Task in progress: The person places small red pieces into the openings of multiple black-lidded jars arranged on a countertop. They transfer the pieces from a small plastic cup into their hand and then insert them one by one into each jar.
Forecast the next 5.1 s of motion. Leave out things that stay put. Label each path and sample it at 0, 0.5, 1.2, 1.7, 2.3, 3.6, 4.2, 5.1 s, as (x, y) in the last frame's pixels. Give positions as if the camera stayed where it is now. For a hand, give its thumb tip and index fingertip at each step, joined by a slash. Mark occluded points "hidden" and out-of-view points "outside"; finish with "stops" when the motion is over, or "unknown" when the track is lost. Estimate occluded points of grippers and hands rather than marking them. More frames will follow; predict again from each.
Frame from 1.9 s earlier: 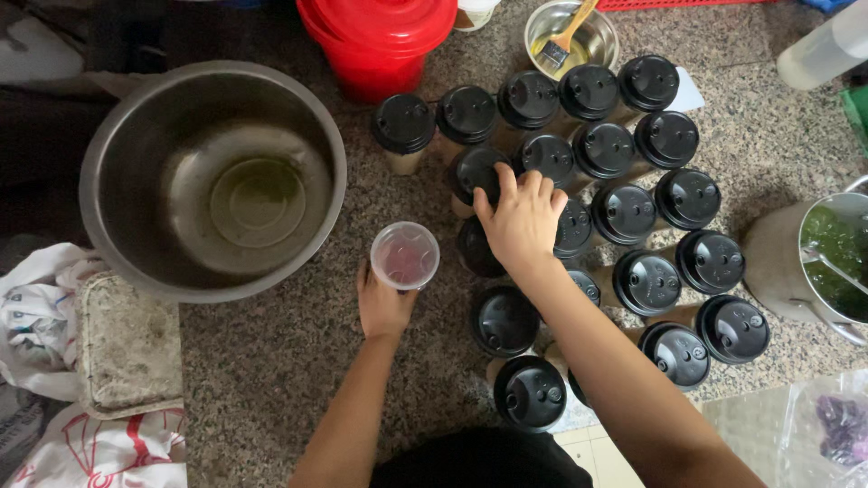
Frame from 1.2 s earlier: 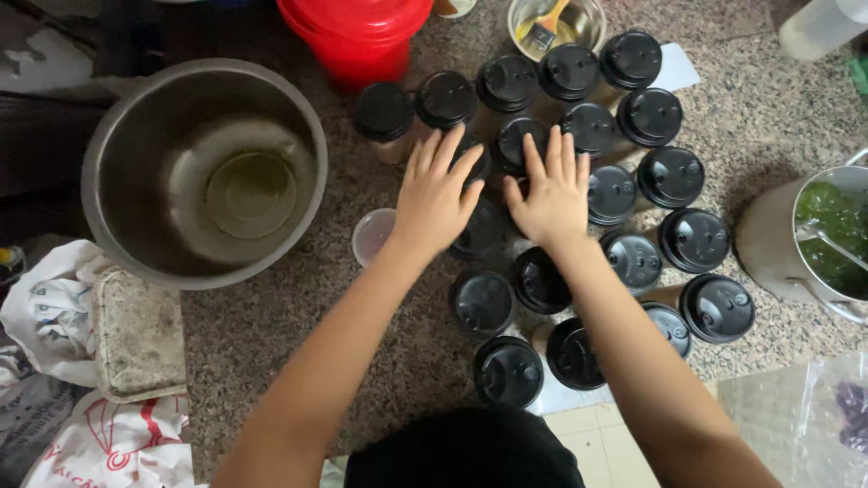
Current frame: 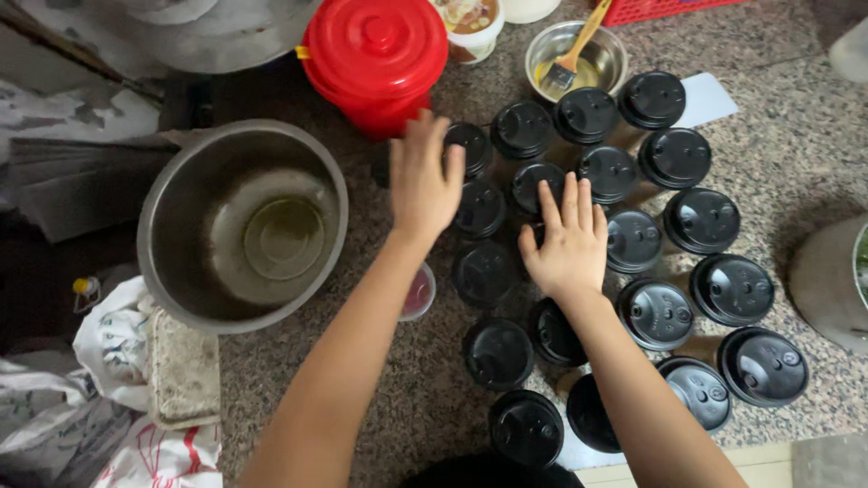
left hand: (459, 152)/(444, 123) (422, 178)/(410, 149) (540, 155)/(547, 128) (562, 212)/(571, 190) (584, 275)/(590, 246) (633, 445)/(649, 408) (643, 441)/(653, 393) (690, 351)/(705, 317)
right hand: (526, 229)/(546, 180) (526, 228)/(550, 184) (531, 227)/(601, 180) (606, 245)/(686, 208) (655, 338)/(725, 305) (670, 420)/(734, 400) (690, 358)/(686, 353) (754, 335)/(750, 331)

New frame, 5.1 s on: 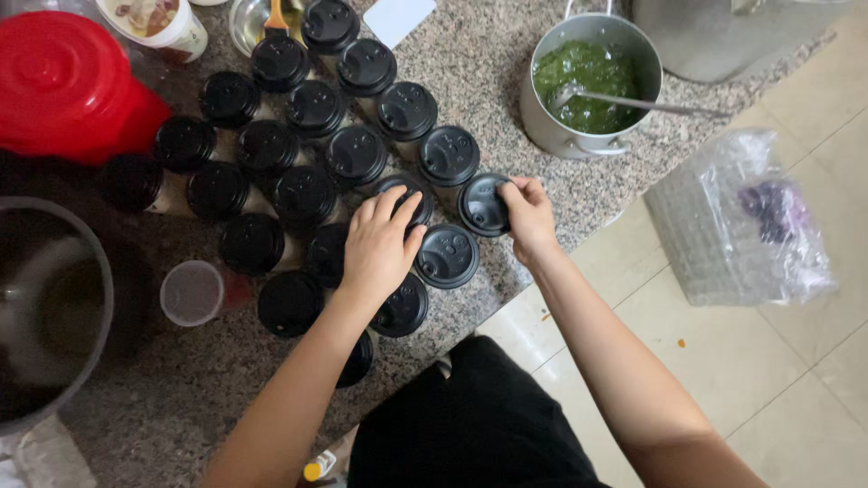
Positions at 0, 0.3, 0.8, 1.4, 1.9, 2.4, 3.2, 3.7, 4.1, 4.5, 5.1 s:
clear plastic cup: (202, 293) (202, 293) (202, 293) (202, 293) (202, 293) (202, 293) (202, 293) (202, 293) (202, 293) (202, 293) (194, 275)
clear plastic lid: (191, 293) (191, 293) (191, 293) (191, 293) (191, 293) (191, 293) (191, 293) (191, 293) (191, 293) (191, 293) (188, 265)
handful of small red pieces: (236, 291) (236, 291) (236, 291) (236, 291) (236, 291) (236, 291) (236, 291) (236, 291) (236, 291) (236, 291) (212, 287)
left hand: (422, 227)/(416, 193) (398, 191)/(389, 159) (379, 179)/(369, 145) (346, 152)/(331, 124) (313, 128)/(305, 95) (308, 125)/(304, 92) (290, 84)/(273, 58) (291, 87)/(274, 58) (252, 82)/(216, 43) (154, 343)/(90, 337) (230, 277)/(176, 259)
right hand: (504, 185)/(504, 183) (532, 165)/(527, 161) (471, 151)/(470, 152) (449, 120)/(446, 111) (409, 104)/(407, 101) (389, 58)/(386, 61) (348, 21)/(351, 30) (332, 32)/(335, 32) (359, 4)/outside (332, 114)/(318, 86) (198, 344)/(177, 331)

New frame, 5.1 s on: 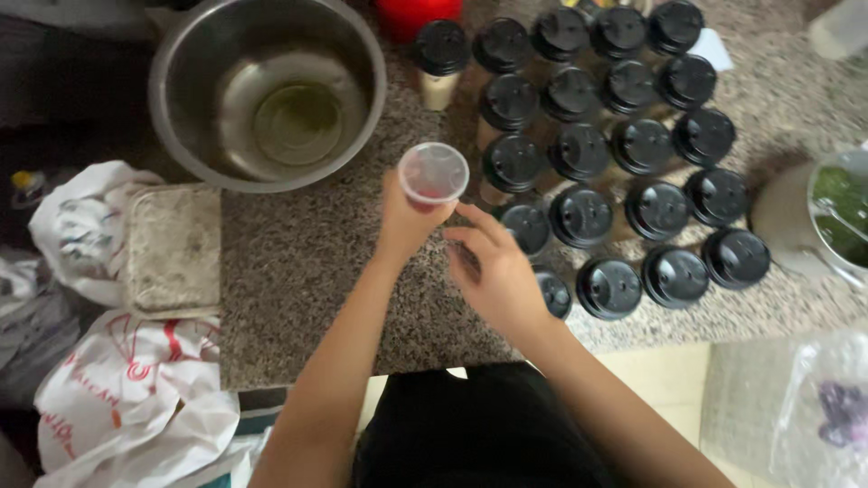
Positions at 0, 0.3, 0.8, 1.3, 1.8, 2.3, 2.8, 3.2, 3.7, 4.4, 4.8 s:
clear plastic cup: (430, 183) (458, 243) (592, 264) (692, 265) (721, 273) (665, 279) (549, 275) (496, 265) (419, 223) (409, 222) (409, 222)
clear plastic lid: (433, 172) (470, 205) (635, 194) (811, 286) (734, 284) stops
handful of small red pieces: (423, 201) (448, 286) (549, 271) (648, 252) (676, 254) (654, 283) (579, 266) (520, 243) (511, 220) (569, 262) (561, 284)
left hand: (450, 205)/(419, 158) (480, 252)/(463, 208) (590, 299)/(566, 217) (664, 308)/(668, 205) (682, 306)/(711, 225) (642, 295)/(691, 256) (544, 297)/(558, 255) (513, 287)/(462, 256) (451, 242)/(385, 212) (489, 269)/(514, 261) (563, 238)/(598, 225)
right hand: (451, 256)/(448, 234) (486, 255)/(499, 231) (738, 206)/(729, 213) outside outside (620, 228)/(602, 225) (592, 217)/(581, 223) (549, 202)/(541, 216) (523, 188)/(528, 184) (609, 228)/(567, 220) (718, 279)/(664, 213)

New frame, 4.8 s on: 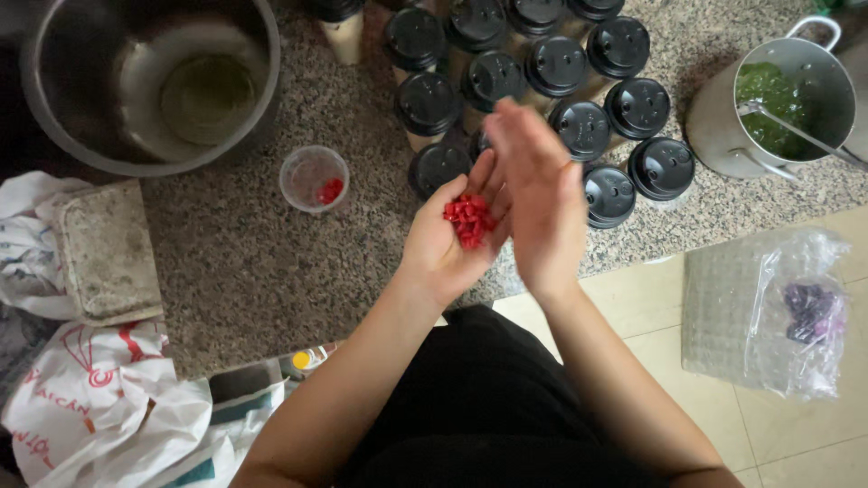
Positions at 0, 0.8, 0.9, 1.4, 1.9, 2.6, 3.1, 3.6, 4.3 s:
handful of small red pieces: (468, 220) (568, 241) (581, 233) (585, 225) (586, 219) (584, 202) (580, 194) (581, 188) (564, 189)
small red stopper: hidden (619, 209) (673, 189) (683, 190) (686, 190) hidden hidden hidden hidden
small red stopper: hidden hidden hidden hidden hidden hidden hidden (661, 169) (659, 128)
left hand: (462, 173)/(491, 152) (577, 200)/(607, 202) (592, 198)/(627, 192) (600, 189)/(633, 181) (598, 183)/(632, 174) (596, 163)/(634, 160) (589, 157)/(626, 153) (594, 150)/(629, 140) (574, 151)/(606, 139)
right hand: (576, 172)/(521, 117) (636, 220)/(636, 214) (688, 198)/(686, 195) (691, 193)/(694, 195) (694, 193)/(701, 194) (624, 199)/(634, 193) (621, 202)/(634, 191) (653, 179)/(666, 172) (661, 128)/(671, 117)

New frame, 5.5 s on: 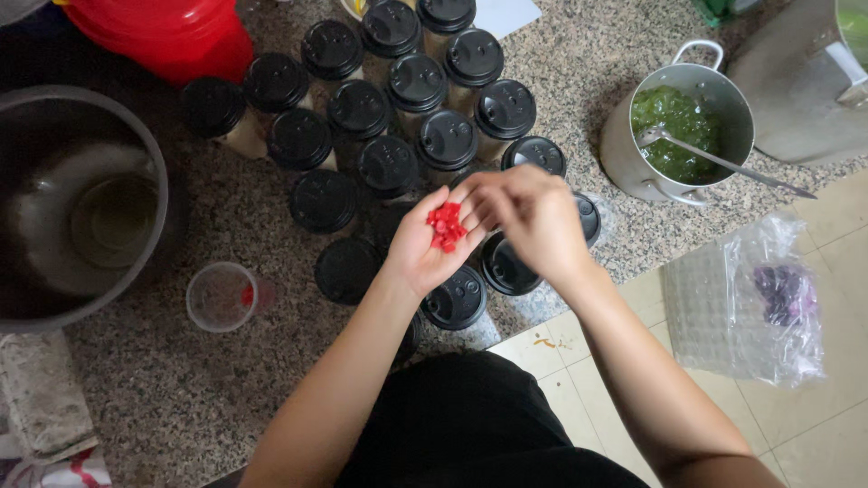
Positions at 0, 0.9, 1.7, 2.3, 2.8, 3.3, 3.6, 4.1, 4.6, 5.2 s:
handful of small red pieces: (445, 226) (436, 214) (428, 198) (431, 166) (418, 159) (415, 157) (408, 137) (405, 129) (412, 129) (391, 121)
small red stopper: hidden hidden hidden hidden hidden hidden hidden hidden (406, 67) outside
left hand: (444, 189)/(479, 176) (438, 181)/(452, 172) (425, 167)/(453, 151) (420, 128)/(454, 121) (414, 128)/(428, 122) (409, 121)/(427, 106) (396, 104)/(424, 82) (397, 92)/(424, 80) (402, 90)/(422, 76) (383, 87)/(400, 67)
right hand: (487, 195)/(480, 181) (493, 118)/(503, 126) (491, 129)/(507, 121) (451, 139)/(448, 137) (440, 53)/(453, 61) (439, 64)/(452, 69) (436, 47)/(442, 36) (415, 106)/(409, 97) (422, 82)/(424, 79) (436, 8)/(439, 9)

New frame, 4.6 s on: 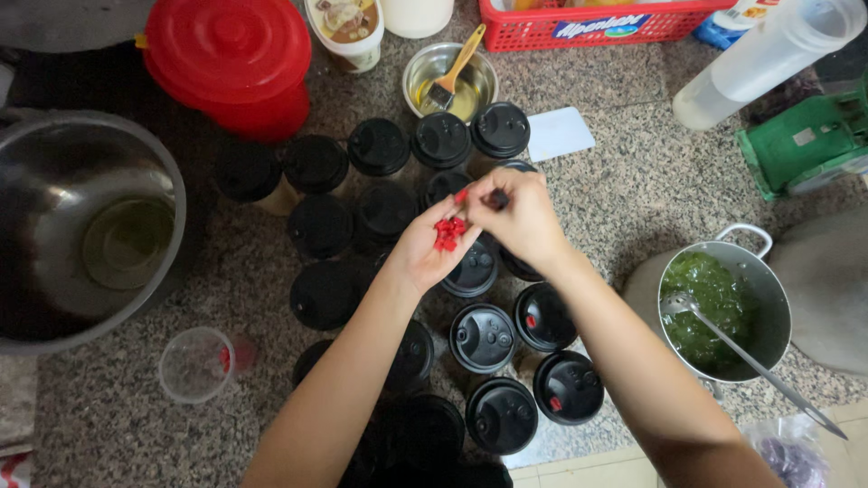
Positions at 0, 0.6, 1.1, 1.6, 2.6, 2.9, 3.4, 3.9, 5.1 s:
handful of small red pieces: (449, 233) (431, 222) (431, 231) (429, 231) (405, 231) (391, 246) (379, 250) (370, 260) (384, 286)
small red stopper: (461, 197) (494, 122) (491, 114) (488, 115) stops
left hand: (450, 196)/(473, 187) (433, 190)/(455, 177) (430, 198)/(453, 183) (427, 199)/(450, 183) (395, 190)/(431, 178) (383, 209)/(412, 187) (370, 214)/(399, 190) (360, 227)/(389, 203) (382, 254)/(400, 233)
right hand: (472, 206)/(475, 202) (505, 129)/(508, 128) (485, 107)/(496, 113) (492, 110)/(500, 102) (425, 200)/(428, 193) (439, 141)/(437, 128) (434, 128)/(434, 124) (431, 139)/(437, 126) (447, 187)/(445, 181)

